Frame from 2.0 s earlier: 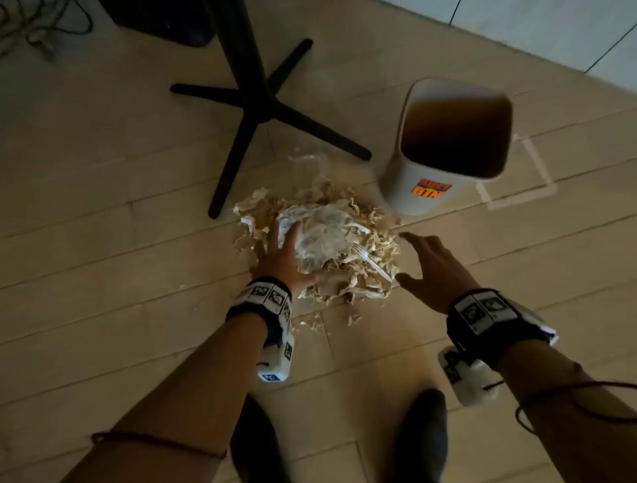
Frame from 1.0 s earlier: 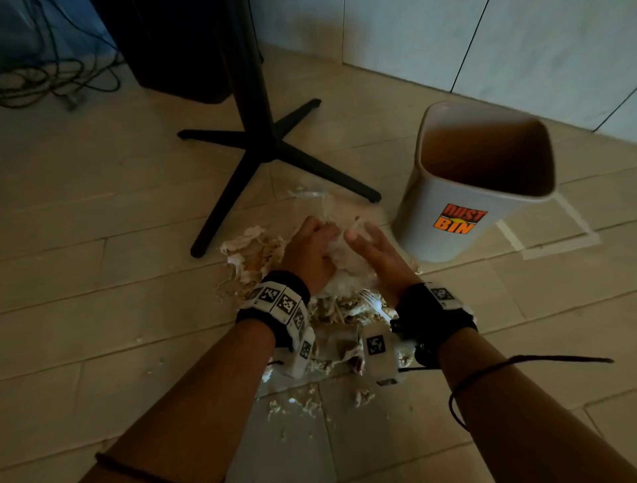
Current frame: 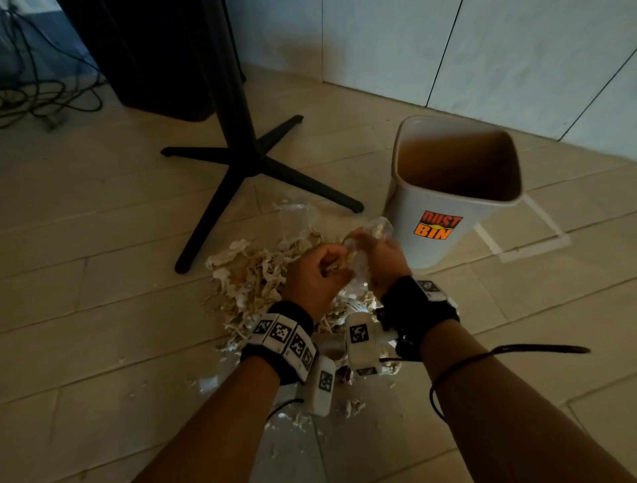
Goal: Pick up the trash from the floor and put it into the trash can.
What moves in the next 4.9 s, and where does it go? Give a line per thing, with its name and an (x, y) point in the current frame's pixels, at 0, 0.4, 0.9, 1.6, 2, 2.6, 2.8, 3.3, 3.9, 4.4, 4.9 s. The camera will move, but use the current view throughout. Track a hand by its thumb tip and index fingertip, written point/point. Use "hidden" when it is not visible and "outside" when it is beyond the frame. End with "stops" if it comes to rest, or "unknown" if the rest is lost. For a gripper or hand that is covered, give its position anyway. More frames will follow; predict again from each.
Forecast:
crumpled clear plastic wrap: (360, 254) (365, 252) (401, 177) (432, 154) hidden hidden hidden hidden hidden hidden hidden
wad of shredded paper and plastic film: hidden hidden (324, 268) (324, 268) (324, 268) (324, 261) (317, 263) (341, 239) (351, 242) (362, 240) (358, 248)
left hand: (351, 271)/(348, 252) (354, 259)/(355, 245) (334, 273)/(340, 264) (338, 274)/(336, 264) (348, 293)/(344, 255) (324, 256)/(314, 251) (318, 230)/(317, 234) (349, 248)/(337, 215) (347, 258)/(339, 240) (351, 253)/(339, 234) (358, 285)/(341, 236)
right hand: (355, 234)/(350, 237) (336, 254)/(336, 249) (399, 161)/(400, 165) (392, 153)/(427, 143) (412, 129)/(429, 113) (328, 170)/(337, 162) (306, 214)/(325, 199) (333, 234)/(337, 229) (351, 234)/(347, 227) (338, 231)/(341, 226) (347, 231)/(345, 230)

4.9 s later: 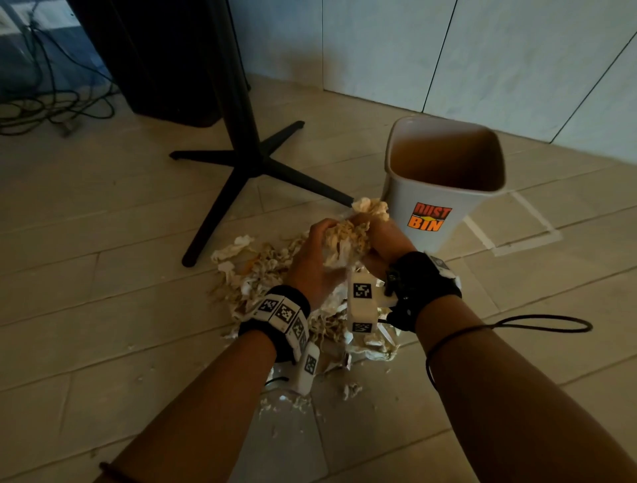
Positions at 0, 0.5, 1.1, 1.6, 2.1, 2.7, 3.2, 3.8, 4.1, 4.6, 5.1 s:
wad of shredded paper and plastic film: (352, 232) (347, 251) (356, 241) (390, 158) (437, 150) hidden hidden hidden hidden hidden hidden
wooden stick with paper shreds: hidden hidden hidden hidden hidden (300, 303) (310, 220) (361, 185) (402, 121) (420, 173) hidden
handful of shredded paper: hidden hidden hidden (260, 271) (260, 271) (260, 271) (260, 271) (260, 271) (260, 271) (260, 271) (283, 274)
left hand: (354, 268)/(338, 222) (333, 242)/(330, 231) (339, 256)/(341, 241) (354, 221)/(342, 185) (325, 291)/(316, 264) (307, 301)/(302, 291) (310, 238)/(308, 233) (334, 245)/(319, 227) (309, 274)/(308, 271) (286, 285)/(274, 258) (286, 288)/(287, 280)
right hand: (343, 219)/(342, 220) (347, 235)/(326, 240) (354, 231)/(350, 231) (380, 158)/(381, 140) (409, 149)/(436, 132) (377, 116)/(382, 104) (297, 223)/(315, 214) (347, 187)/(342, 200) (387, 119)/(389, 131) (407, 153)/(427, 130) (370, 145)/(363, 137)

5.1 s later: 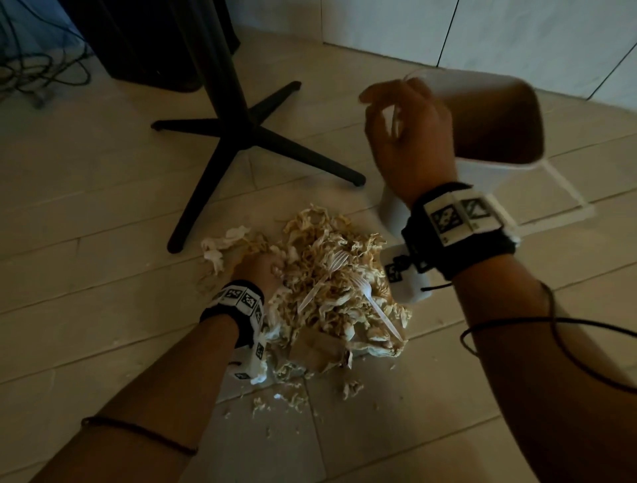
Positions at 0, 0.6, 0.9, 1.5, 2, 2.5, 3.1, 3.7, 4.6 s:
handful of shredded paper: (273, 267) (305, 202) (332, 202) (475, 96) (445, 147) stops
small bunch of paper scraps: hidden hidden hidden (284, 298) (279, 316) (269, 234) (338, 236) (410, 121) hidden
orange wrapper with paper scraps: hidden hidden (230, 266) (230, 266) (230, 266) (230, 266) (230, 266) (230, 266) (260, 251)
left hand: (280, 278)/(282, 268) (325, 213)/(318, 195) (347, 230)/(329, 181) (304, 311)/(295, 273) (272, 320)/(282, 309) (279, 246)/(281, 233) (340, 232)/(341, 218) (287, 247)/(290, 238) (278, 276)/(271, 254)
right hand: (373, 107)/(364, 96) (293, 196)/(303, 174) (321, 222)/(316, 195) (475, 75)/(464, 63) (417, 117)/(441, 87) (316, 89)/(323, 80) (319, 193)/(310, 212) (404, 37)/(402, 86) (429, 63)/(432, 70)

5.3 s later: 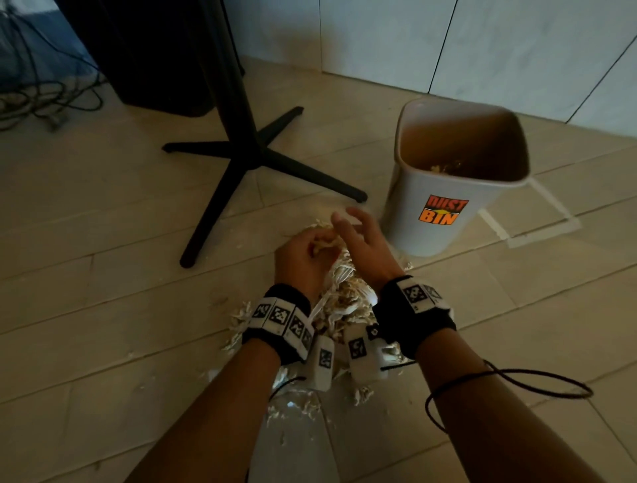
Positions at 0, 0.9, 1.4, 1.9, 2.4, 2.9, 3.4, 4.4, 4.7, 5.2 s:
orange wrapper with paper scraps: (324, 244) (354, 267) (341, 264) (394, 162) (420, 163) (427, 166) stops
small white paper scraps: (278, 376) (278, 376) (278, 376) (279, 336) (289, 312) (362, 192) (375, 250) hidden hidden hidden
brown cardboard piece: (329, 357) (329, 357) (329, 357) (329, 357) (329, 357) (329, 357) (329, 357) (327, 346) (325, 266) (368, 188)
left hand: (337, 246)/(335, 237) (372, 279)/(354, 262) (291, 286)/(269, 273) (281, 337)/(275, 315) (283, 313)/(282, 304) (368, 183)/(367, 176) (369, 279)/(355, 254) (330, 358)/(329, 338) (326, 275)/(334, 254) (369, 208)/(366, 155)
right hand: (334, 214)/(341, 208) (352, 251)/(336, 268) (333, 232)/(334, 246) (386, 112)/(387, 134) (417, 136)/(442, 110) (351, 157)/(343, 165) (367, 224)/(360, 243) (428, 135)/(440, 142) (370, 126)/(371, 106) (360, 212)/(350, 191)

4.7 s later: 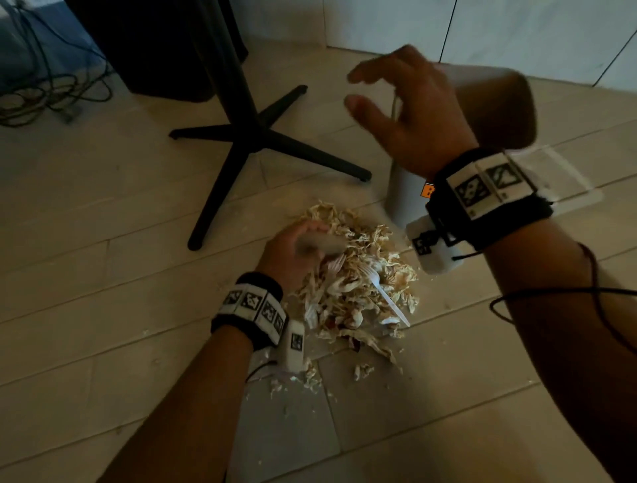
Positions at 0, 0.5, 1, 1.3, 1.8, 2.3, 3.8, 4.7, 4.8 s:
brown cardboard piece: (320, 244) (356, 160) (434, 82) (468, 96) hidden hidden hidden hidden hidden
beige plastic fork with paper shreds: (333, 269) (333, 269) (333, 269) (333, 269) (334, 265) (322, 194) (439, 133) (460, 135) (460, 135)
white plastic fork with paper shreds: (383, 292) (383, 292) (383, 292) (383, 292) (383, 292) (383, 292) (383, 292) (358, 228) (350, 224)
left hand: (322, 253)/(329, 231) (357, 181)/(352, 125) (342, 211)/(336, 180) (346, 286)/(331, 239) (329, 279)/(329, 255) (329, 217)/(322, 198) (369, 297)/(382, 253) (336, 229)/(348, 216) (336, 213)/(344, 208)
right hand: (352, 93)/(356, 73) (348, 185)/(339, 165) (444, 101)/(432, 89) (461, 95)/(488, 72) (431, 99)/(440, 73) (319, 197)/(340, 168) (434, 115)/(468, 67) (333, 170)/(347, 147) (323, 192)/(340, 160)

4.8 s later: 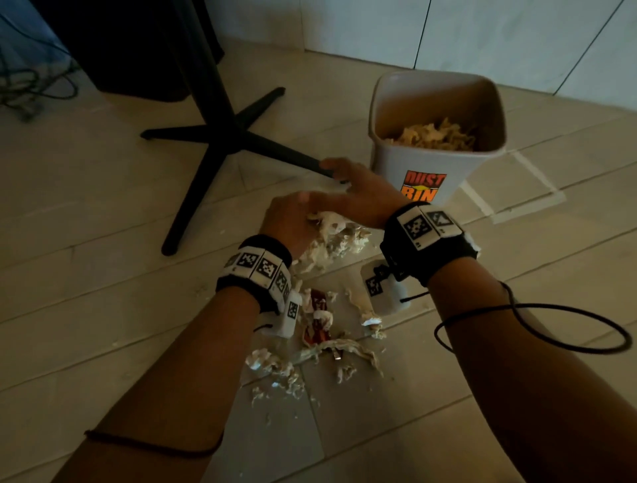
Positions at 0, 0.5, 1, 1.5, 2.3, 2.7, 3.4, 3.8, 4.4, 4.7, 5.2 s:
white plastic fork with paper shreds: (330, 225) (340, 210) (358, 179) (459, 54) (418, 133) (418, 133) (418, 133) (418, 133) (418, 133) (418, 133) hidden
clump of shredded paper: (308, 226) (308, 226) (308, 226) (308, 226) (321, 237) (316, 250) (370, 190) (418, 123) (437, 124) (437, 124) hidden
small tuft of paper shreds: hidden hidden hidden (353, 239) (353, 239) (353, 239) (353, 239) (353, 239) (353, 239) (358, 238) (337, 258)
left hand: (316, 215)/(325, 210) (351, 222)/(346, 185) (338, 215)/(330, 170) (310, 259)/(310, 244) (322, 261)/(327, 233) (320, 258)/(321, 241) (376, 215)/(362, 165) (330, 211)/(328, 195) (351, 248)/(341, 212) (366, 251)/(364, 221) (335, 257)/(339, 251)
right hand: (303, 193)/(319, 161) (321, 218)/(316, 212) (353, 167)/(350, 166) (459, 38)/(464, 32) (388, 75)/(394, 60) (313, 160)/(312, 162) (348, 200)/(339, 186) (392, 105)/(396, 112) (432, 77)/(440, 69) (434, 79)/(431, 81) (389, 113)/(384, 121)

